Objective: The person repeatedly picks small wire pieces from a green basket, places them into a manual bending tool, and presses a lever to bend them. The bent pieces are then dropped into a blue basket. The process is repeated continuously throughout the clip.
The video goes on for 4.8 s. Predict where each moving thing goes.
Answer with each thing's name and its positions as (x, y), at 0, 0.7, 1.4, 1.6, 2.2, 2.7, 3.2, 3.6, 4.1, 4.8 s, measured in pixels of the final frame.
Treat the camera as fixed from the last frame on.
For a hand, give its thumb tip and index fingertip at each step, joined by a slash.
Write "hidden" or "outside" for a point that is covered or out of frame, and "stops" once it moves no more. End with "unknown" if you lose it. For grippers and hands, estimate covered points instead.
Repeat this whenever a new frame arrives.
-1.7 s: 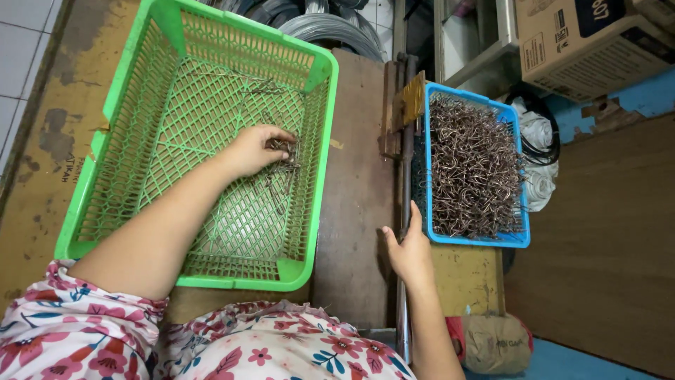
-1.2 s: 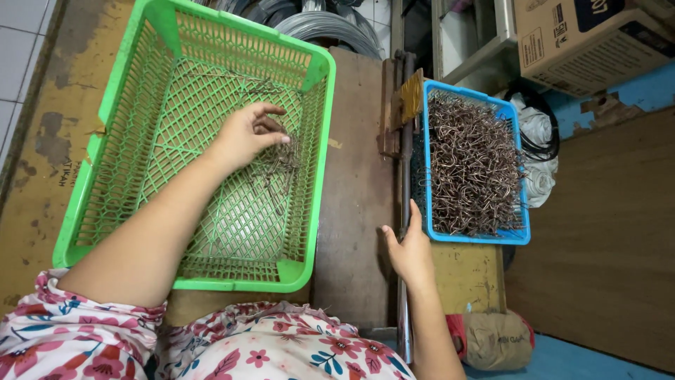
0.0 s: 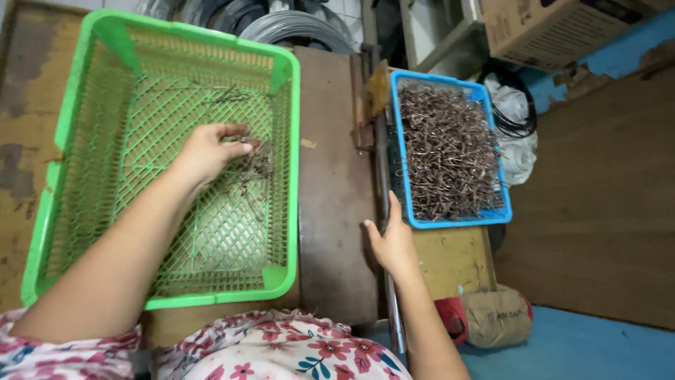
long metal lever handle: (384, 192) (396, 194) (400, 190) (402, 187) (393, 190) (391, 202) (388, 198) (385, 201) (385, 198) (382, 194)
small wire piece: (251, 145) (327, 114) (350, 112) (355, 114) (362, 113) (375, 111) hidden hidden hidden (368, 120)
left hand: (253, 151)/(247, 131) (326, 121)/(331, 115) (341, 114)/(347, 110) (349, 114)/(355, 109) (349, 114)/(354, 108) (430, 183)/(442, 154) (433, 196)/(442, 161) (434, 197)/(446, 162) (430, 197)/(447, 160) (355, 121)/(358, 111)
right hand: (368, 224)/(391, 194) (384, 227)/(402, 185) (386, 224)/(404, 184) (388, 224)/(404, 183) (385, 224)/(400, 185) (374, 220)/(392, 210) (380, 225)/(393, 214) (377, 225)/(392, 213) stops

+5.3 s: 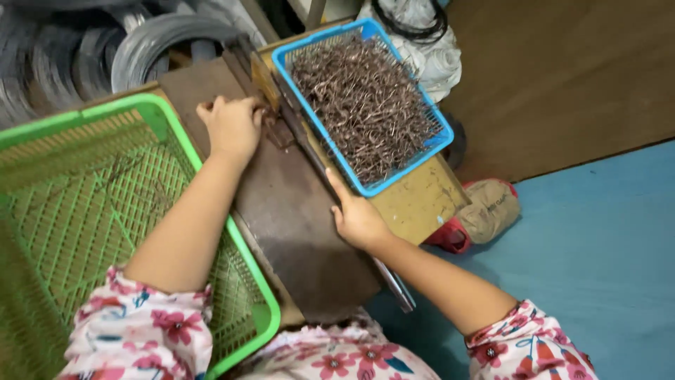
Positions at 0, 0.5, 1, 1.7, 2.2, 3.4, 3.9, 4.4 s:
small wire piece: (267, 114) (267, 114) (277, 154) hidden hidden hidden hidden hidden
small wire piece: hidden hidden hidden hidden hidden (182, 224) (187, 217) (225, 198)
left hand: (259, 112)/(261, 108) (258, 111)/(258, 109) (277, 165)/(277, 160) (336, 145)/(353, 92) (217, 246)/(166, 194) (182, 226)/(176, 207) (179, 217)/(187, 206) (219, 214)/(215, 203)

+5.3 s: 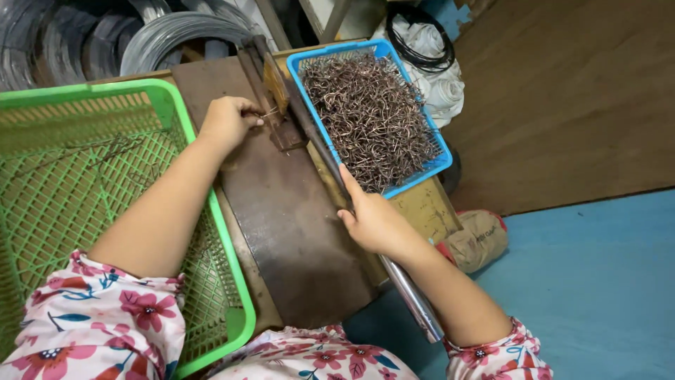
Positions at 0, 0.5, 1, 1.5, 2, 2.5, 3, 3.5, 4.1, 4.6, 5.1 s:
long metal lever handle: (340, 179) (330, 179) (325, 183) (332, 189) (328, 191) (329, 191) (329, 190) (327, 188) (325, 184) (334, 184) (324, 187)
small wire piece: (268, 113) (279, 107) (278, 110) (278, 110) (278, 110) hidden hidden hidden (274, 111) (280, 140) hidden
left hand: (262, 123)/(265, 113) (271, 117)/(274, 109) (265, 120)/(252, 83) (370, 158)/(362, 127) (371, 164)/(364, 129) (369, 169)/(367, 130) (367, 170)/(370, 129) (329, 150)/(324, 123) (267, 111)/(265, 110) (277, 143)/(281, 146) (330, 158)/(335, 151)
right hand: (342, 216)/(341, 167) (331, 220)/(333, 174) (331, 216)/(337, 178) (328, 216)/(338, 198) (333, 219)/(341, 199) (325, 222)/(337, 198) (328, 219)/(338, 200) (330, 218)/(337, 197) (329, 219)/(332, 179) (333, 220)/(336, 170) (326, 222)/(331, 185)

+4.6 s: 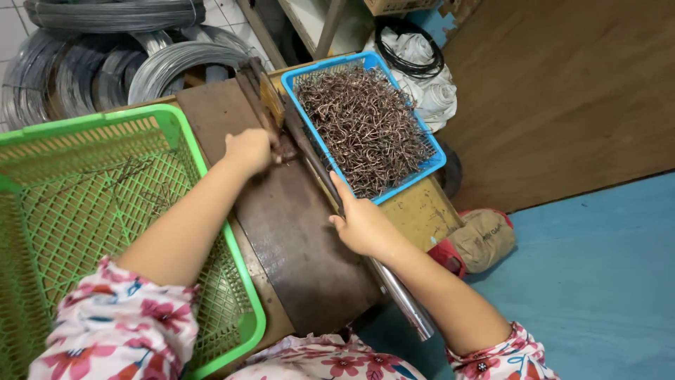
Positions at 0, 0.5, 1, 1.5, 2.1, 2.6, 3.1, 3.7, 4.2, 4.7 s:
small wire piece: hidden hidden hidden hidden hidden hidden hidden (189, 197) (181, 214) (189, 219)
left hand: (276, 155)/(280, 157) (325, 163)/(330, 156) (245, 212)/(214, 159) (208, 226)/(174, 208) (203, 220)/(193, 203) (168, 197)/(164, 188) (209, 221)/(208, 208) (184, 193)/(189, 189) (186, 226)/(185, 216) (180, 228)/(180, 221)
right hand: (333, 222)/(333, 175) (327, 225)/(331, 190) stops

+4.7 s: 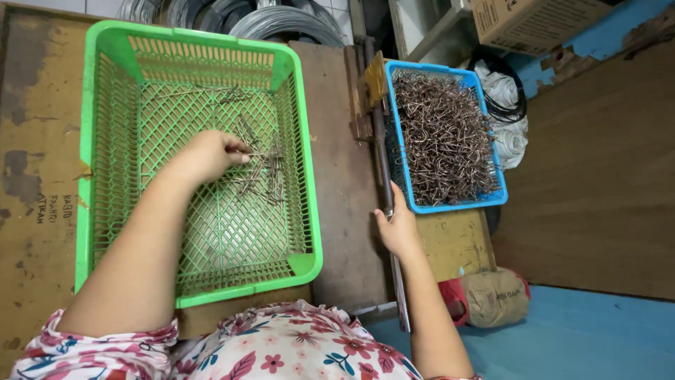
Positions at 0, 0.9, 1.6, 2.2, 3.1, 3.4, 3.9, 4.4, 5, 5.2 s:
long metal lever handle: (386, 184) (386, 184) (386, 183) (385, 184) (385, 182) (384, 184) (384, 185) (384, 184) (409, 178) (409, 178)
small wire piece: (256, 156) (259, 155) (256, 141) (257, 151) (272, 146) (266, 140) (240, 183) (246, 187) (339, 105) (346, 106)
left hand: (247, 161)/(247, 156) (252, 153)/(261, 134) (263, 147)/(261, 134) (251, 155)/(255, 146) (271, 151)/(272, 140) (268, 141)/(268, 131) (230, 200)/(233, 188) (236, 186)/(239, 184) (324, 103)/(325, 105) (326, 105)/(328, 105)
right hand: (378, 214)/(391, 183) (377, 214)/(390, 184) (378, 214)/(391, 184) (376, 213)/(390, 183) (377, 213)/(390, 182) (376, 214)/(389, 182) (376, 214)/(389, 183) (378, 214)/(391, 182) (397, 211)/(414, 174) (397, 211)/(414, 173)

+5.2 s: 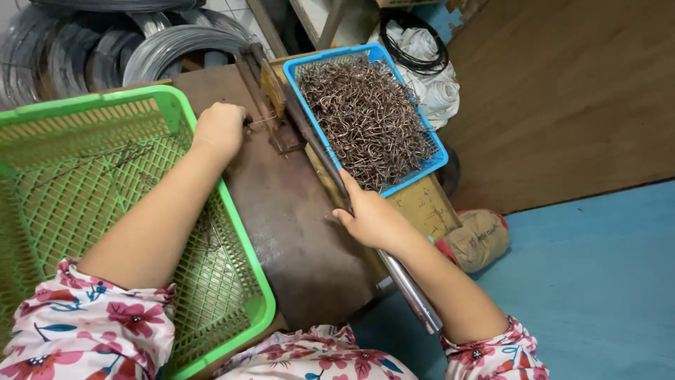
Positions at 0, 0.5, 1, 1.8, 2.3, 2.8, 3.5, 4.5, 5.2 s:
long metal lever handle: (337, 179) (336, 181) (335, 179) (324, 182) (328, 187) (330, 188) (327, 189) stops
small wire piece: (260, 121) (262, 116) (269, 116) (278, 109) hidden hidden hidden hidden (273, 115)
left hand: (239, 127)/(242, 126) (259, 120)/(263, 114) (266, 122)/(268, 114) (277, 125)/(266, 100) (381, 170)/(368, 132) (384, 173)/(371, 134) (381, 176)/(373, 124) (284, 110)/(271, 90) (265, 116)/(265, 111)
right hand: (336, 217)/(342, 172) (335, 217)/(339, 175) (336, 213)/(341, 174) (330, 214)/(334, 177) (326, 210)/(339, 191) (326, 211)/(337, 194) (329, 211)/(337, 199) (332, 215)/(338, 183) (328, 219)/(327, 175)

